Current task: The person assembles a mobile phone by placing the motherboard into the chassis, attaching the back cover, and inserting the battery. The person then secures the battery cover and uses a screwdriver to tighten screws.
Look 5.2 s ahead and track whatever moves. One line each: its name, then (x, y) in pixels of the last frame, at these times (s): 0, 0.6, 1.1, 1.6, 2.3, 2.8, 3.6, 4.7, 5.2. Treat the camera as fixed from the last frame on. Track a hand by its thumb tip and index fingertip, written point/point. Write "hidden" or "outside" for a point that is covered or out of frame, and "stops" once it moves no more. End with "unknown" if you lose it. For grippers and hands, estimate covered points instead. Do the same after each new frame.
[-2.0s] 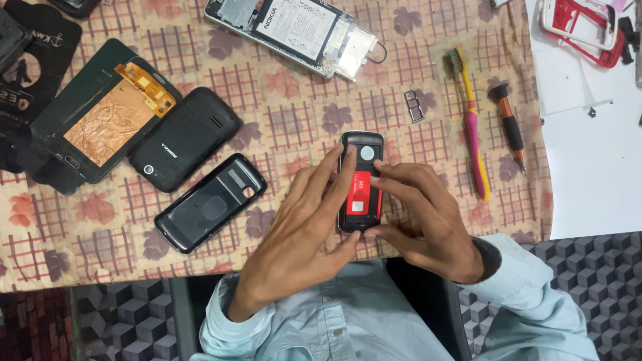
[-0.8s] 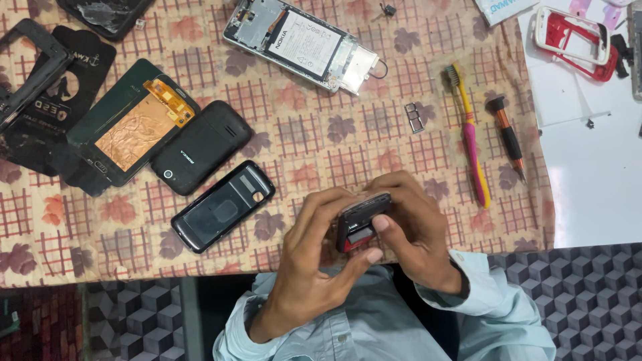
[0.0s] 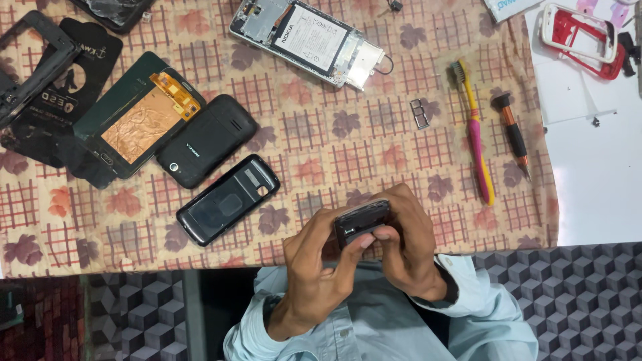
black phone body with round speaker: (362, 223) (331, 209) (332, 207) (334, 209) (330, 205) (331, 205) (338, 212) (350, 192) (354, 221)
red phone battery: (353, 230) (345, 228) (363, 229) (347, 222) (344, 218) (338, 221) (345, 222) (354, 207) (350, 218)
left hand: (370, 234)/(357, 209) (326, 215)/(321, 188) (321, 210)/(320, 181) (320, 210)/(321, 181) (321, 211)/(316, 177) (344, 217)/(331, 190) (350, 229)/(335, 197) (334, 222)/(315, 184) (348, 255)/(355, 237)
right hand: (376, 225)/(375, 200) (342, 233)/(359, 201) (358, 244)/(398, 218) (349, 230)/(361, 202) (336, 246)/(341, 207) (334, 259)/(344, 213) (360, 235)/(360, 205) (384, 220)/(379, 173) (392, 272)/(369, 228)

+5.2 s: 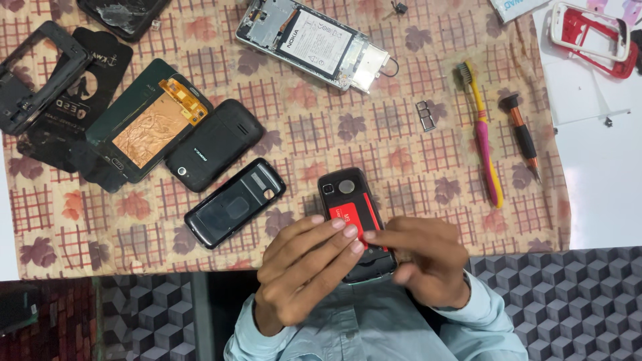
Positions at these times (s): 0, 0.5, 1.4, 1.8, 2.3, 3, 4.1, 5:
black phone body with round speaker: (356, 224) (360, 230) (367, 223) (345, 214) (349, 207) (363, 203) (364, 203) (351, 203)
red phone battery: (352, 221) (357, 225) (366, 216) (350, 209) (358, 212) (371, 204) (375, 204) (361, 204)
black and orange screwdriver: (522, 135) (522, 135) (522, 135) (522, 135) (522, 135) (522, 135) (470, 277) (542, 272)
left hand: (350, 258)/(356, 240) (339, 245)/(354, 232) (382, 263)/(381, 237) (370, 240)/(367, 227) (348, 257)/(362, 223) (349, 235)/(338, 196) (380, 297)/(362, 255) (373, 231)/(385, 195)
right hand: (394, 275)/(372, 231) (365, 264)/(377, 232) (393, 262)/(395, 227) (373, 261)/(367, 202) (384, 237)/(370, 197) (407, 232)/(391, 198) (540, 267)/(507, 249) (574, 276)/(632, 280)

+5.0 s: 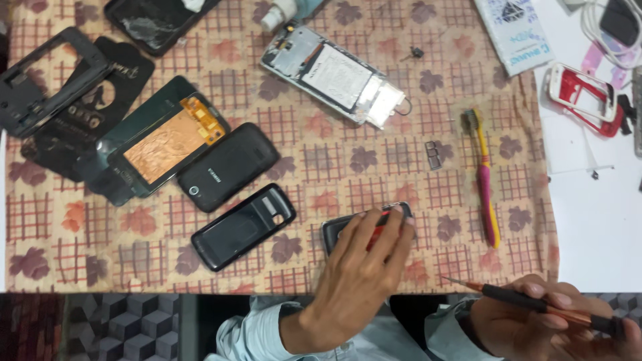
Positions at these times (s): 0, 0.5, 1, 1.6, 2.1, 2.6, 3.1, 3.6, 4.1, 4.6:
black phone body with round speaker: (367, 230) (367, 229) (374, 230) (359, 242) (363, 245) (366, 243) (374, 231) stops
red phone battery: (377, 231) (378, 228) (385, 231) (379, 242) (383, 241) (386, 241) (384, 232) stops
black and orange screwdriver: (537, 304) (534, 296) (453, 268) (244, 192) (229, 203) (243, 194) (383, 180) (432, 203) (426, 210) (453, 235)
left hand: (386, 257)/(400, 224) (382, 248)/(396, 217) (363, 263)/(351, 226) (361, 267)/(343, 227) (363, 263)/(344, 235) (361, 267)/(344, 229) (348, 264)/(332, 240) (372, 275)/(360, 247) (374, 273)/(372, 264) (367, 266)/(364, 262)
right hand: (567, 309)/(620, 317) (555, 295)/(607, 305) (462, 278)/(469, 248) (253, 188)/(257, 160) (236, 200)/(233, 171) (254, 186)/(259, 151) (397, 163)/(434, 133) (452, 187)/(478, 154) (447, 195)/(467, 163) (476, 226)/(525, 212)

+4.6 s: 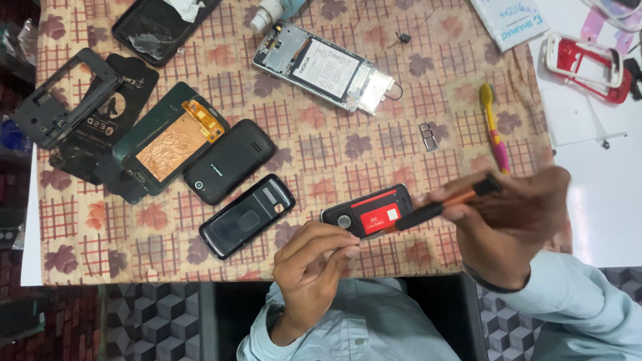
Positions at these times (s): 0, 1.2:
black and orange screwdriver: (434, 210) (439, 232)
right hand: (455, 199)/(500, 180) (460, 225)/(523, 194)

